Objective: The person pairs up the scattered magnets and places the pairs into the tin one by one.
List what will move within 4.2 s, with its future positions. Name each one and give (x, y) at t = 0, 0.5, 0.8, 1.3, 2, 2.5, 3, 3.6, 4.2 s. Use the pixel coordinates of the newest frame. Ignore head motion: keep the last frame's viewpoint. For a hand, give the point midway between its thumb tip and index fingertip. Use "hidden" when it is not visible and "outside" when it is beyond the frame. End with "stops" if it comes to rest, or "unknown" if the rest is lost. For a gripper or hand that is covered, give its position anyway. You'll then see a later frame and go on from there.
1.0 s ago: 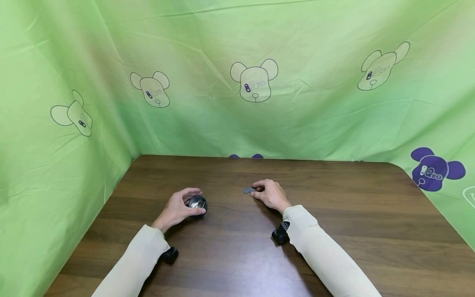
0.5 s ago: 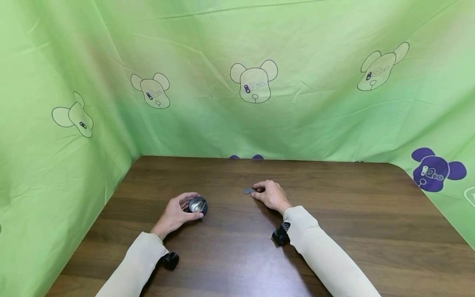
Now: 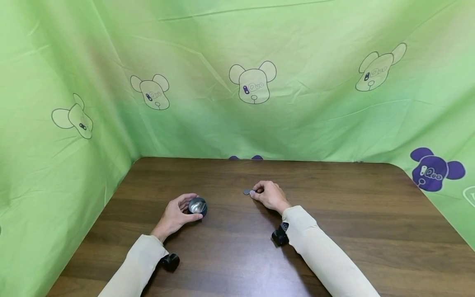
pair of dark gray disc magnets: (248, 191) (248, 193) (249, 193) (250, 194) (252, 194) (245, 193) (236, 193) (226, 195) (219, 197)
right hand: (265, 192) (264, 191) (265, 190) (264, 192) (265, 193) (258, 192) (249, 192) (238, 194) (231, 196)

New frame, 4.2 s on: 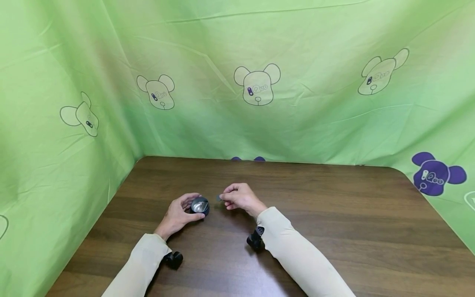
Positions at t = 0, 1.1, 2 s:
pair of dark gray disc magnets: (221, 197) (209, 199) hidden
right hand: (233, 196) (221, 199) unknown

